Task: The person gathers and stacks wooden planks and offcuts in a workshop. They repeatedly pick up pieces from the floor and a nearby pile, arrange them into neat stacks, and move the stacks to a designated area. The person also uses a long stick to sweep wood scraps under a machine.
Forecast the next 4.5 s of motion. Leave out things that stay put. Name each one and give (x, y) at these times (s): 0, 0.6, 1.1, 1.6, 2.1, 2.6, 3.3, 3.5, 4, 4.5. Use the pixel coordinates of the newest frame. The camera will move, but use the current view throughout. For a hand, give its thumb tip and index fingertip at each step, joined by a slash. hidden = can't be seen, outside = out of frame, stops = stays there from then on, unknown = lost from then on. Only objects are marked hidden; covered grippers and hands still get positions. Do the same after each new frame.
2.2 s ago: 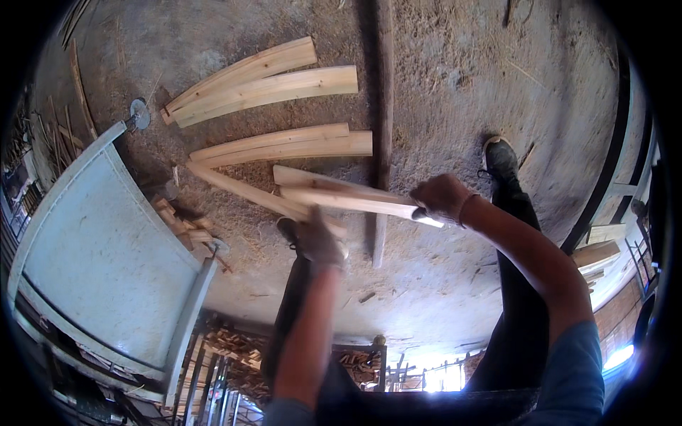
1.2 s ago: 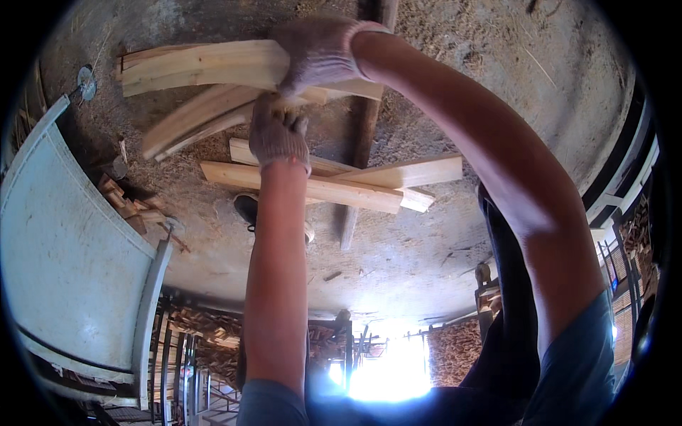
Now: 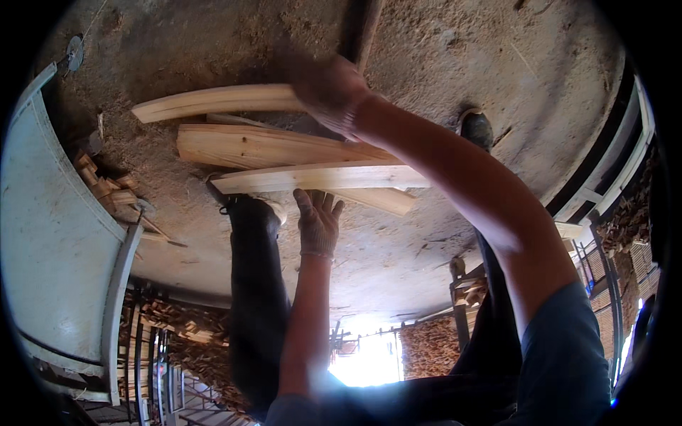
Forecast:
bundle of pale wooden planks: (304, 165) (300, 166) (305, 156) (291, 233) (475, 181) (610, 231) (628, 113) (633, 108) stops
pale wooden plank: (320, 178) (310, 178) (318, 180) (273, 258) (443, 166) hidden hidden hidden hidden hidden
short pale wooden plank: (224, 99) (224, 95) (297, 117) (291, 208) (522, 166) hidden hidden hidden hidden hidden
left hand: (293, 194)/(312, 182) (288, 175)/(305, 153) (319, 183)/(336, 157) (282, 280)/(309, 258) (488, 204)/(460, 204) (609, 291)/(607, 252) unknown
right hand: (325, 101)/(318, 85) (298, 96)/(286, 75) (344, 168)/(356, 154) (318, 306)/(321, 267) (540, 220)/(482, 216) (610, 300)/(600, 270) (644, 140)/(625, 134) unknown

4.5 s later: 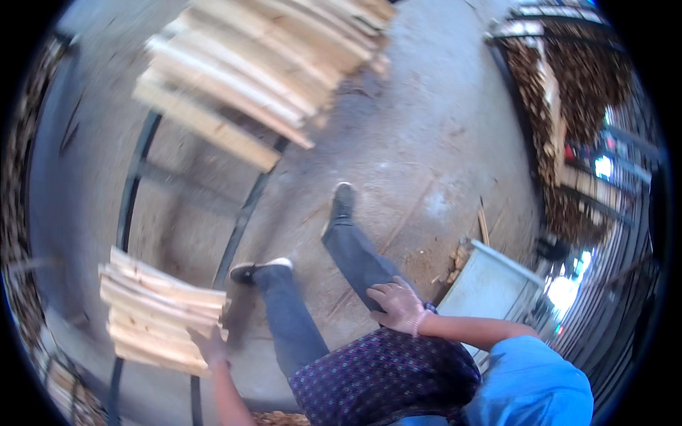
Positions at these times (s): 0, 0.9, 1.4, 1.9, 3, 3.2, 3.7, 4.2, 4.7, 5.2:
bundle of wide knotty planks: hidden hidden (494, 264) (494, 264) (494, 264) (494, 264) (478, 266) (488, 261) (491, 258) (506, 251)
left hand: (215, 326)/(190, 328) (437, 188)/(422, 168) (502, 73)/(495, 69) (543, 141)/(535, 134) (530, 211)/(525, 205) (508, 214)/(504, 207) (482, 254)/(473, 244) (486, 258)/(479, 249) (490, 255)/(481, 250) (514, 244)/(510, 240)
right hand: (375, 315)/(371, 292) (466, 276)/(450, 275) (531, 234)/(518, 235) (537, 243)/(525, 248) (501, 252)/(489, 263) (480, 265)/(466, 277) (468, 284)/(458, 284) (479, 267)/(462, 267) (482, 266)/(473, 262) (503, 252)/(497, 244)

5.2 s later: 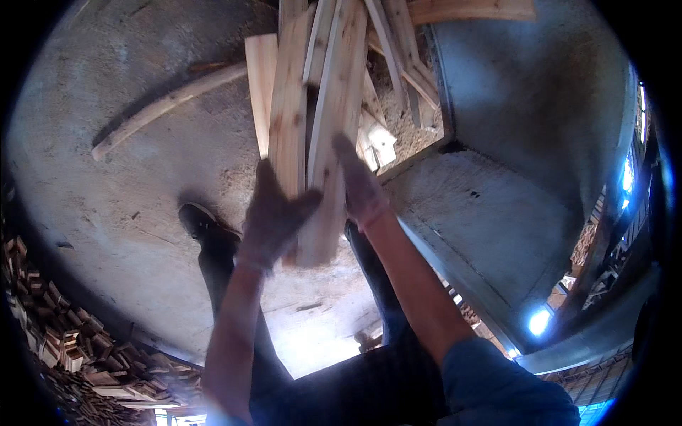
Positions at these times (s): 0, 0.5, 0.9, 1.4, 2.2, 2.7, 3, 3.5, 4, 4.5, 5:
bundle of wide knotty planks: (318, 122) (272, 270) (213, 283) (166, 240) (236, 302) (149, 415) (93, 389) (87, 376) stops
bundle of mixed wooden planks: (378, 117) (378, 117) (378, 117) (378, 117) (378, 117) (378, 117) (378, 117) (378, 117) (378, 117) (378, 117) (339, 93)
left hand: (315, 195)/(282, 163) (337, 400)/(294, 377) (249, 359)/(250, 325) (142, 304)/(169, 253) (277, 341)/(267, 324) outside (111, 415)/(109, 406) (189, 381)/(183, 371) (235, 371)/(226, 358) (255, 306)/(243, 284) (290, 91)/(274, 93)
right hand: (340, 138)/(320, 144) (324, 366)/(327, 338) (245, 314)/(257, 305) (189, 209)/(209, 221) (281, 267)/(279, 264) outside/(142, 406) (91, 414)/(85, 393) (253, 339)/(265, 316) (290, 304)/(301, 282) (344, 221)/(368, 186) (344, 102)/(377, 82)

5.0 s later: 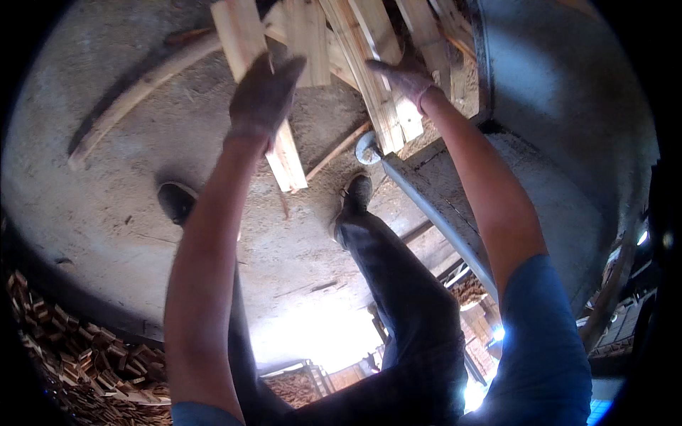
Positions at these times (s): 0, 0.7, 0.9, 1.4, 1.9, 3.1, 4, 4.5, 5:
bundle of mixed wooden planks: (362, 59) (340, 65) (309, 62) (168, 107) (188, 138) (212, 246) (79, 398) hidden hidden
left hand: (301, 59)/(278, 62) (342, 85)/(326, 76) (330, 90)/(321, 80) (151, 96)/(140, 90) (176, 159)/(169, 148) (192, 258)/(223, 237) outside/(100, 408) unknown
right hand: (366, 69)/(403, 46) (376, 57)/(370, 57) (348, 72)/(352, 61) (169, 83)/(211, 65) (190, 117)/(205, 105) (202, 226)/(231, 217) unknown

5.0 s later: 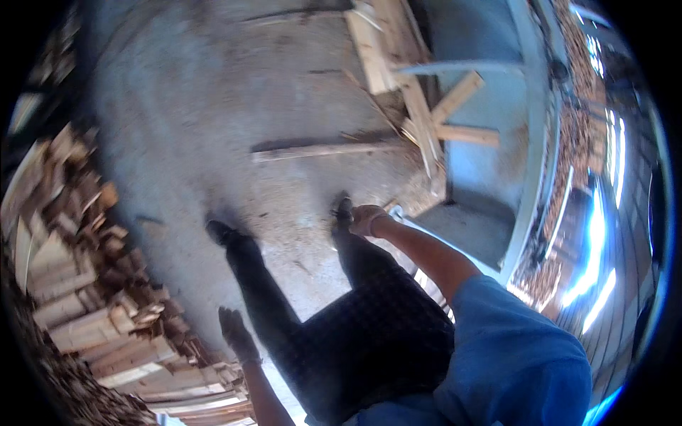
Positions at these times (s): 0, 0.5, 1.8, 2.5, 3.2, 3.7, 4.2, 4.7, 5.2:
bundle of long wooden slats: (421, 122) (421, 122) (400, 148) (387, 144) (383, 150) (386, 155) (387, 164) (390, 211) (384, 227)
knotty wooden slat: (456, 97) (456, 97) (456, 97) (456, 97) (458, 120) (460, 136) (415, 151) (390, 204) (383, 211)
reddish wooden slat: (467, 134) (467, 134) (467, 134) (467, 134) (467, 134) (464, 141) (411, 157) (384, 209) (378, 214)
left hand: (237, 315)/(223, 307) (366, 270)/(357, 257) (395, 172)/(379, 169) (397, 182)/(378, 177) (395, 178)/(374, 170) (393, 172)/(383, 167) (385, 175)/(379, 174) (377, 227)/(375, 224) (391, 237)/(363, 233)
right hand: (350, 228)/(354, 218) (417, 217)/(425, 204) (403, 153)/(400, 155) (402, 200)/(399, 189) (462, 125)/(460, 114) (464, 140)/(459, 128) (414, 158)/(408, 160) (391, 213)/(384, 220) (400, 243)/(387, 233)

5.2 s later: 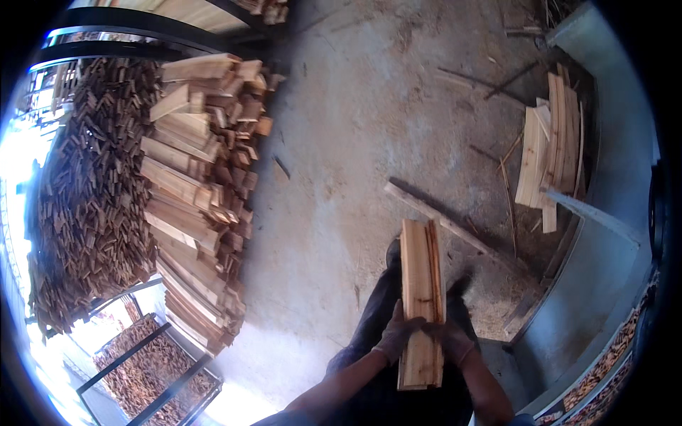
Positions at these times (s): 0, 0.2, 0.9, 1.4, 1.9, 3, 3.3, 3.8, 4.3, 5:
bundle of long wooden slats: (421, 304) (384, 292) (172, 103) (181, 112) (182, 97) (182, 97) (182, 97) hidden hidden hidden
knotty wooden slat: (435, 293) (391, 280) hidden hidden hidden hidden hidden hidden hidden hidden
reddish wooden slat: (430, 293) (394, 272) hidden hidden hidden hidden hidden hidden hidden hidden
left hand: (422, 319)/(410, 299) (391, 315)/(374, 291) (169, 114)/(178, 110) (184, 165)/(171, 160) (183, 159)/(170, 156) (243, 247)/(245, 239) (271, 248)/(279, 245) (315, 144)/(319, 137) (521, 128)/(511, 142) (537, 124)/(528, 130)
right hand: (425, 329)/(428, 316) (392, 325)/(406, 297) (168, 106)/(183, 95) (202, 112)/(196, 85) (196, 126)/(195, 98) (398, 354)/(414, 353) (497, 236)/(499, 233) (550, 144)/(548, 157) (564, 140)/(570, 155) (579, 150)/(579, 150)

